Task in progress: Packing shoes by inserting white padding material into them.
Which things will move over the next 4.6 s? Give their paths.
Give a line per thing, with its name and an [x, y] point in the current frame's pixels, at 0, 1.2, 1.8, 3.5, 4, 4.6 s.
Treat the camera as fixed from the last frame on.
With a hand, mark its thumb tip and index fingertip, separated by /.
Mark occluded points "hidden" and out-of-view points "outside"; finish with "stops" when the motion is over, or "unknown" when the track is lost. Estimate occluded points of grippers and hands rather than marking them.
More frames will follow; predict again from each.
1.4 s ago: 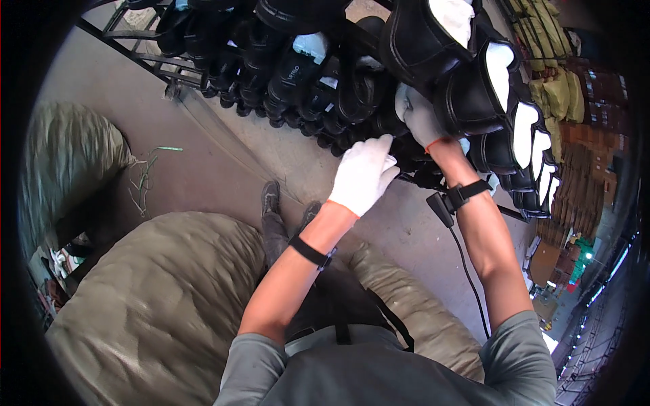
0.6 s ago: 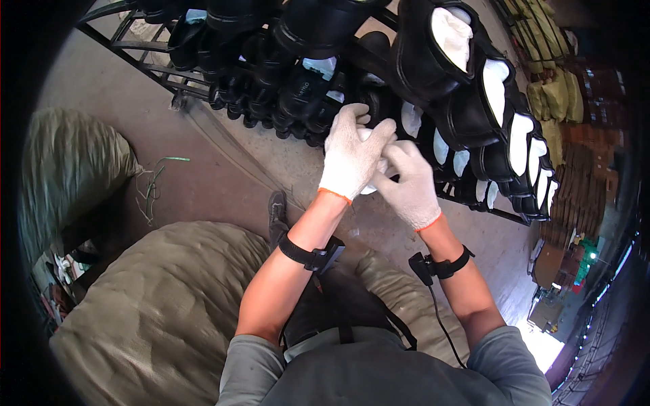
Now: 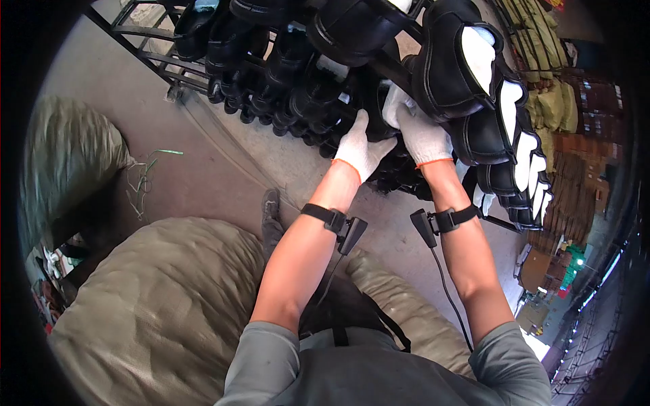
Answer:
white padding wad: [394, 106] [378, 114] hidden hidden hidden hidden
white padding wad: hidden hidden hidden hidden [448, 273] [348, 226]
white padding wad: hidden hidden hidden [508, 401] [400, 286] [304, 273]
left hand: [361, 110]/[380, 117] [389, 136]/[373, 105] [478, 339]/[483, 335] [505, 405]/[520, 389] [408, 298]/[415, 256] [271, 276]/[286, 226]
right hand: [398, 109]/[407, 103] [405, 183]/[408, 168] outside unknown

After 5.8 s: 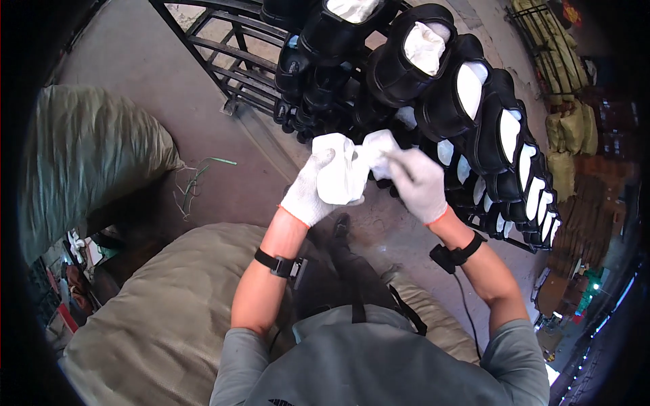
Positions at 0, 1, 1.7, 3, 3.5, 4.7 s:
white padding wad: [380, 152] [391, 134] [377, 85] [363, 88] stops
white padding wad: [335, 168] [325, 172] [364, 149] [310, 138] [340, 93] [288, 53]
white padding wad: [356, 175] hidden hidden [305, 146] [323, 142] [301, 125]
left hand: [326, 149]/[347, 144] [335, 174]/[338, 149] [389, 152]/[349, 108] [339, 141]/[323, 128] [308, 113]/[322, 115] [273, 113]/[297, 102]
right hand: [392, 170]/[389, 157] [406, 137]/[409, 120] [391, 88]/[398, 76] [340, 164]/[343, 129] [364, 103]/[365, 93] [323, 135]/[318, 104]

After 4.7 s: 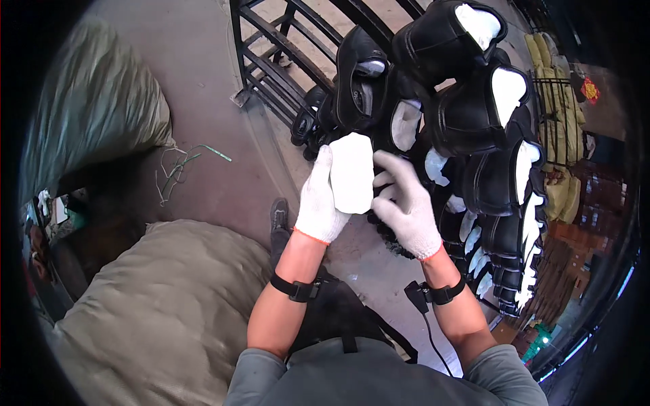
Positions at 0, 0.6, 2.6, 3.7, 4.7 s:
black metal shoe rack with shoes: [437, 142] [437, 142] [437, 191] [373, 121] [373, 121]
white padding wad: [351, 173] [379, 135] hidden hidden hidden
left hand: [325, 148]/[351, 142] [354, 110]/[357, 109] [297, 11]/[297, 0] [466, 328]/[471, 313] outside
right hand: [379, 197]/[380, 158] [381, 139]/[385, 120] [474, 249]/[478, 230] outside outside

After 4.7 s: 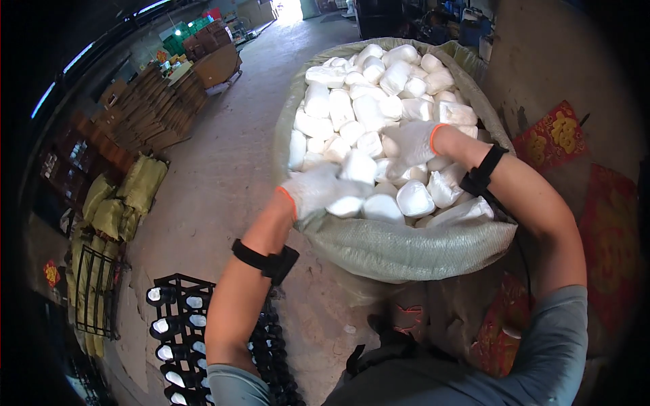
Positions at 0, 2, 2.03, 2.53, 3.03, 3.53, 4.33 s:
bunch of three white padding wads: [353, 183] [316, 389] [319, 388] [329, 342] stops
left hand: [363, 190]/[352, 180] outside/[295, 395] outside/[299, 396] [339, 358]/[334, 358] [245, 207]/[224, 171] [382, 147]/[356, 105] [378, 110]/[341, 108]
right hand: [396, 174]/[395, 137] [297, 394]/[298, 385] [303, 393]/[303, 383] [331, 340]/[328, 333] [403, 159]/[413, 109] [424, 124]/[451, 93] [408, 105]/[416, 102]

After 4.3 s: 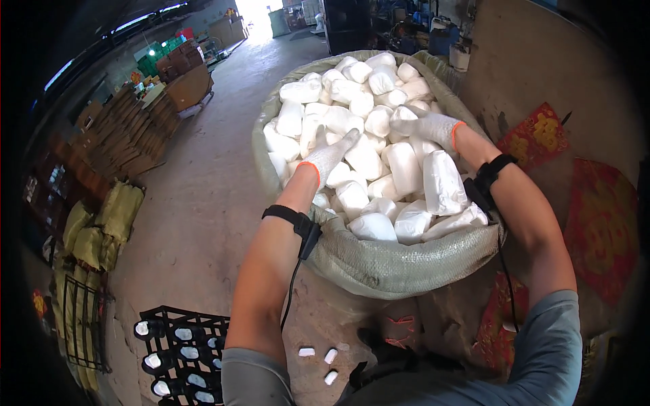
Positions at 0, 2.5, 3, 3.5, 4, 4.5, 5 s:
bunch of white padding wads: [371, 150] [315, 365] [296, 361] stops
white padding wad: hidden hidden [287, 354] [280, 359] [287, 353] [281, 351] [259, 336]
white padding wad: hidden hidden [298, 371] [291, 359] [288, 358] [294, 360] [280, 342]
left hand: [360, 129]/[318, 129] [321, 368]/[316, 370] [302, 377]/[289, 374] [296, 359]/[281, 360] [291, 354]/[280, 350] [279, 357]/[281, 351] [265, 346]/[260, 344]
right hand: [391, 122]/[397, 117] [307, 364]/[310, 366] [286, 353]/[284, 354] [290, 357]/[282, 357] [284, 348]/[279, 347] [282, 346]/[274, 348] [261, 336]/[258, 338]

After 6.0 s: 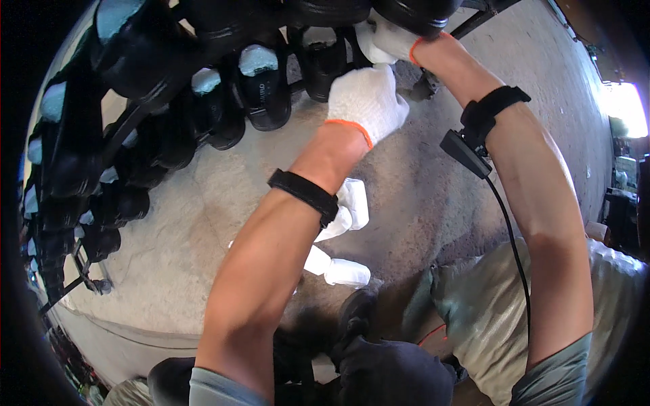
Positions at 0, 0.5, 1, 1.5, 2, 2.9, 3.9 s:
black leather shoe: [355, 53] [355, 53] [382, 71] [379, 152] [353, 250] [341, 272] [398, 166]
white padding wad: [374, 43] [384, 52] [403, 70] [396, 203] [378, 229] [388, 221] [414, 202]
white padding wad: [400, 110] hidden hidden hidden hidden hidden [328, 196]
left hand: [395, 97]/[381, 77] [366, 154]/[353, 138] [354, 64]/[367, 58] [339, 170]/[352, 153] [333, 220]/[339, 193] [310, 210]/[320, 176] [399, 175]/[352, 141]
right hand: [341, 23]/[339, 20] [386, 37]/[395, 47] [417, 63]/[405, 58] [408, 200]/[400, 180] [382, 219]/[381, 205] [401, 236]/[403, 193] [403, 224]/[421, 196]

